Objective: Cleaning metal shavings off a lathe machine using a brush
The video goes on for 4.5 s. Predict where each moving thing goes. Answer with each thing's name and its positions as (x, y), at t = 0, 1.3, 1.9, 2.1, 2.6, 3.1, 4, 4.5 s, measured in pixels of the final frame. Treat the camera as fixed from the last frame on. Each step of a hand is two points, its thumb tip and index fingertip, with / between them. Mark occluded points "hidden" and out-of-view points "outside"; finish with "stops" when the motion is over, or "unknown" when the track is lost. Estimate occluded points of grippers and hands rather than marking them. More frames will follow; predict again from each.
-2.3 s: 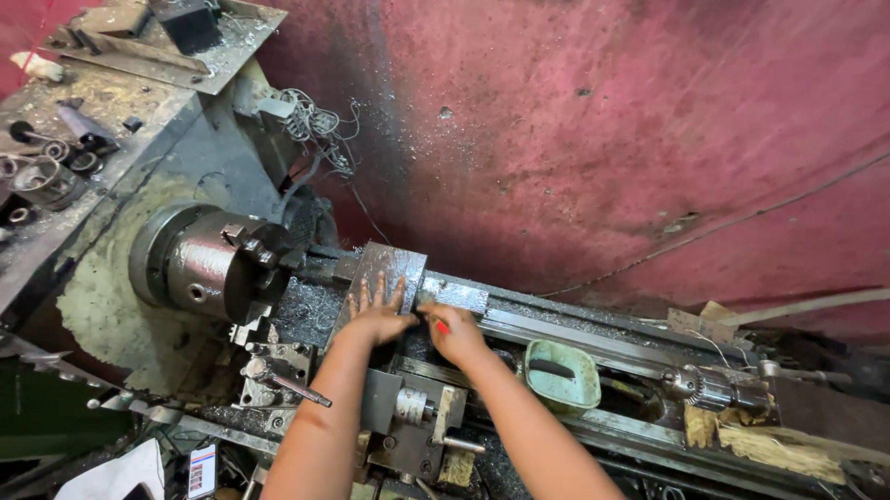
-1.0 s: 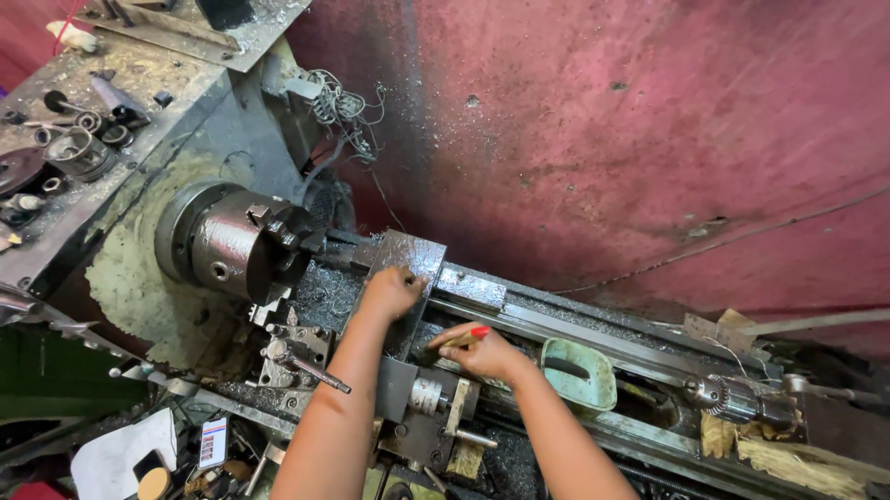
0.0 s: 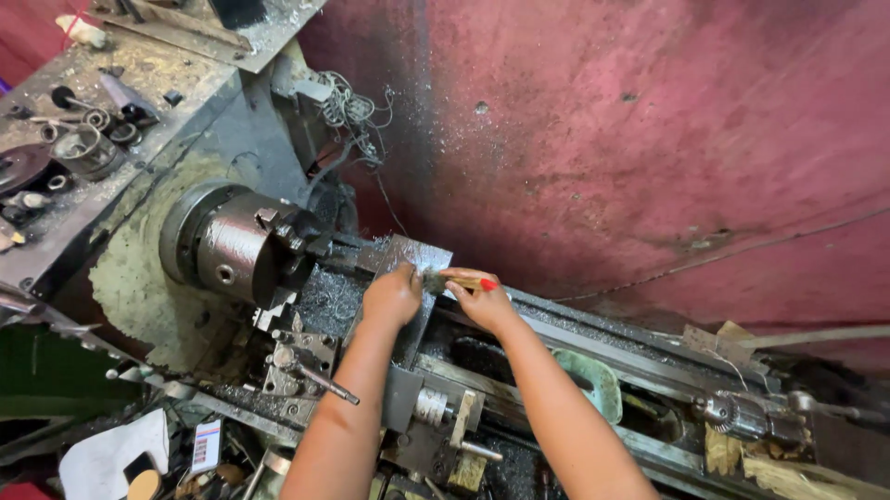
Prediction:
wooden brush with red tip: (460, 282) (416, 242) (446, 259) (450, 322) (468, 296) (453, 316) (465, 341) (453, 351)
left hand: (419, 274)/(413, 270) (421, 301)/(381, 240) (419, 291)/(384, 251) (409, 273)/(390, 262) (411, 272)/(391, 264) (407, 274)/(389, 265) (424, 285)/(394, 269) (422, 334)/(390, 294)
right hand: (446, 281)/(439, 270) (406, 243)/(395, 231) (428, 261)/(424, 250) (436, 326)/(425, 319) (454, 296)/(448, 284) (447, 313)/(438, 302) (443, 350)/(433, 338) (439, 355)/(430, 340)

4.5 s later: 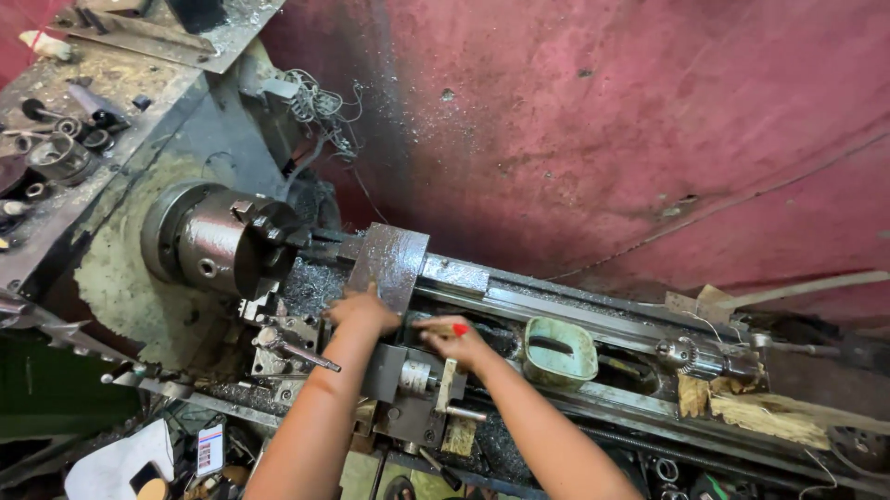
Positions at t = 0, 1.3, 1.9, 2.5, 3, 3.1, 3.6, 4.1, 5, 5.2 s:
wooden brush with red tip: (437, 329) (439, 314) (500, 330) (455, 311) (448, 283) (453, 286) (505, 285) (523, 262) (509, 264) (513, 258)
right hand: (424, 334)/(414, 321) (422, 314)/(416, 300) (492, 327)/(491, 313) (446, 313)/(441, 298) (434, 283)/(431, 275) (438, 280)/(435, 270) (497, 283)/(495, 276) (508, 255)/(513, 255) (499, 263)/(501, 260) (501, 257)/(502, 254)

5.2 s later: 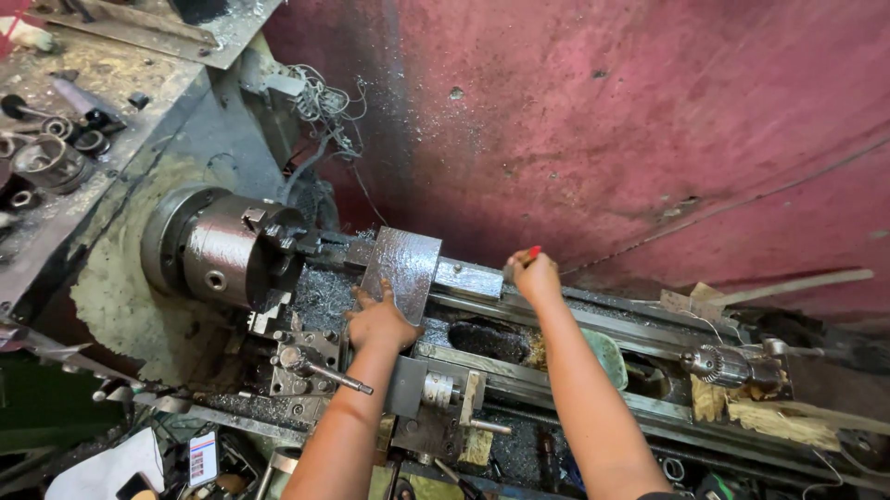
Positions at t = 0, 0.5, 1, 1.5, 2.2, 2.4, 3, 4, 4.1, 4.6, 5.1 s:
wooden brush with red tip: (523, 261) (467, 236) (475, 236) (504, 234) (454, 266) (469, 273) (501, 300) (532, 302) (547, 301) (488, 308) (577, 308)
left hand: (426, 330)/(384, 286) (426, 329)/(386, 283) (426, 329)/(385, 283) (426, 328)/(384, 283) (423, 328)/(384, 284) (424, 329)/(384, 284) (417, 329)/(382, 285) (423, 330)/(383, 284) (423, 329)/(383, 284) (424, 331)/(383, 283) (455, 328)/(431, 302)
right hand: (511, 260)/(512, 257) (452, 236)/(452, 238) (466, 232)/(466, 247) (495, 228)/(496, 243) (444, 271)/(448, 276) (450, 278)/(453, 277) (480, 298)/(489, 313) (523, 294)/(533, 309) (532, 293)/(545, 310) (483, 304)/(491, 313) (561, 301)/(558, 303)

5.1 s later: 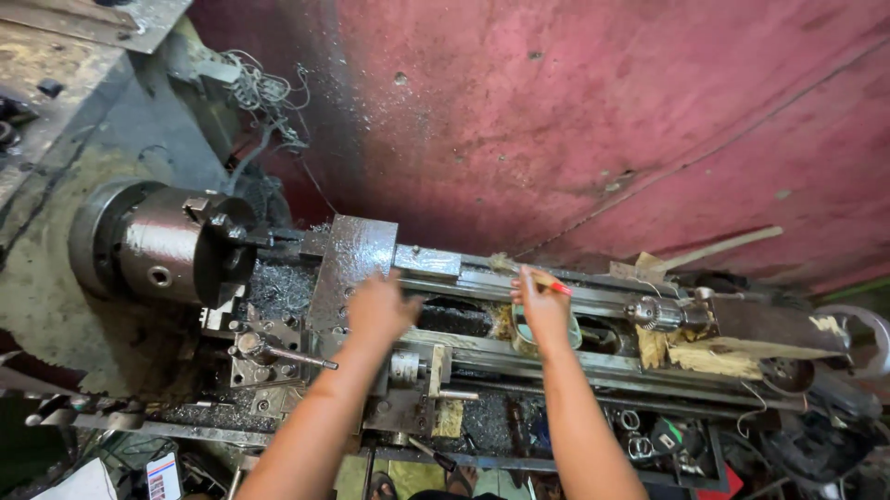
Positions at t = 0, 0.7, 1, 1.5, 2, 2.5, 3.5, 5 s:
wooden brush with red tip: (534, 275) (567, 280) (597, 280) (484, 283) (433, 265) (426, 276) (425, 283) (531, 284)
pale green plastic tub: (545, 329) (541, 324) (522, 303) (355, 256) (345, 271) stops
left hand: (420, 304)/(395, 282) (520, 331)/(522, 337) (482, 326)/(488, 325) (347, 305)/(341, 292) (337, 313)/(327, 299) (457, 331)/(434, 288) (419, 317)/(407, 312) (424, 314)/(413, 293)
right hand: (519, 270)/(516, 273) (564, 271)/(554, 274) (595, 274)/(582, 270) (467, 284)/(465, 284) (414, 267)/(415, 270) (419, 279)/(412, 272) (419, 286)/(420, 278) (516, 279)/(528, 288)

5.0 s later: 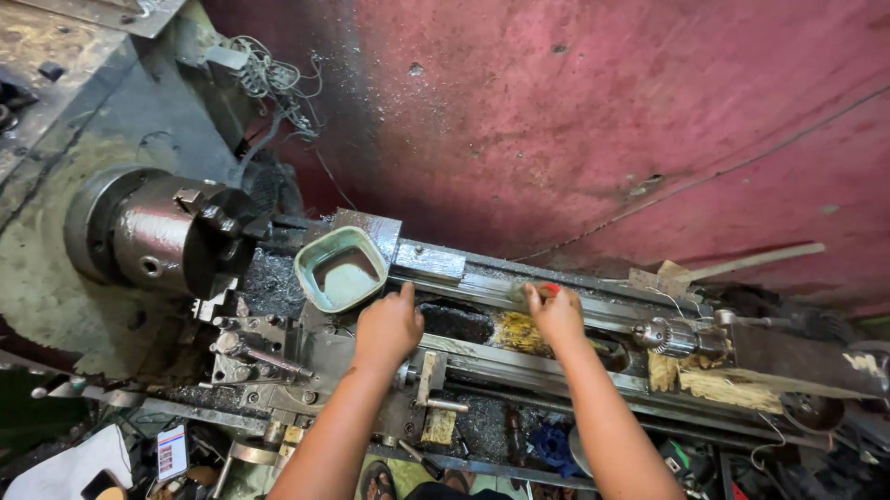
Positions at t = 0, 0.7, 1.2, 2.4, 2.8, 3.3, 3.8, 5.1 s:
wooden brush with red tip: (535, 292) (525, 304) (582, 327) (519, 300) (606, 317) (454, 296) (461, 278) (526, 305)
left hand: (417, 317)/(409, 294) (480, 326)/(477, 285) (505, 333)/(501, 307) (402, 295)/(380, 267) (415, 296)/(392, 272) (429, 304)/(415, 284) (433, 323)/(415, 281) (459, 339)/(441, 295)
right hand: (520, 285)/(532, 295) (517, 294)/(524, 298) (573, 320)/(580, 313) (514, 306)/(509, 298) (591, 323)/(598, 307) (455, 295)/(455, 283) (450, 278)/(443, 265) (514, 309)/(511, 294)

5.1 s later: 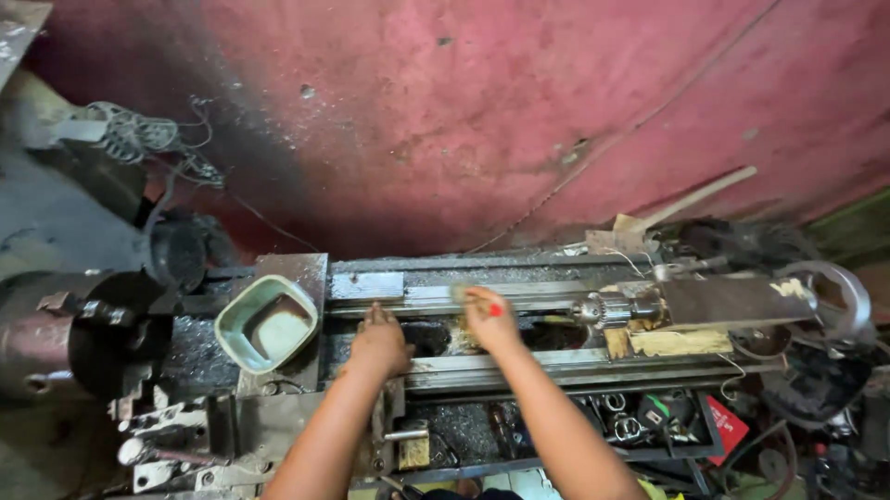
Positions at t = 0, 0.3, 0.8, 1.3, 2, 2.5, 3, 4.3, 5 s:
wooden brush with red tip: (477, 301) (558, 294) (575, 347) (608, 386) (663, 376) (662, 352) (661, 345) (674, 370) (674, 365)
left hand: (415, 354)/(388, 313) (473, 337)/(441, 296) (512, 321)/(508, 304) (567, 327)/(554, 286) (591, 328)/(594, 300) (606, 306)/(603, 304) (604, 303)/(603, 302) (565, 327)/(562, 309) (609, 327)/(590, 301)
right hand: (466, 309)/(460, 294) (549, 292)/(551, 284) (561, 335)/(560, 323) (599, 377)/(595, 365) (650, 355)/(660, 339) (646, 343)/(650, 323) (644, 331)/(649, 312) (652, 355)/(655, 337) (653, 352)/(649, 332)

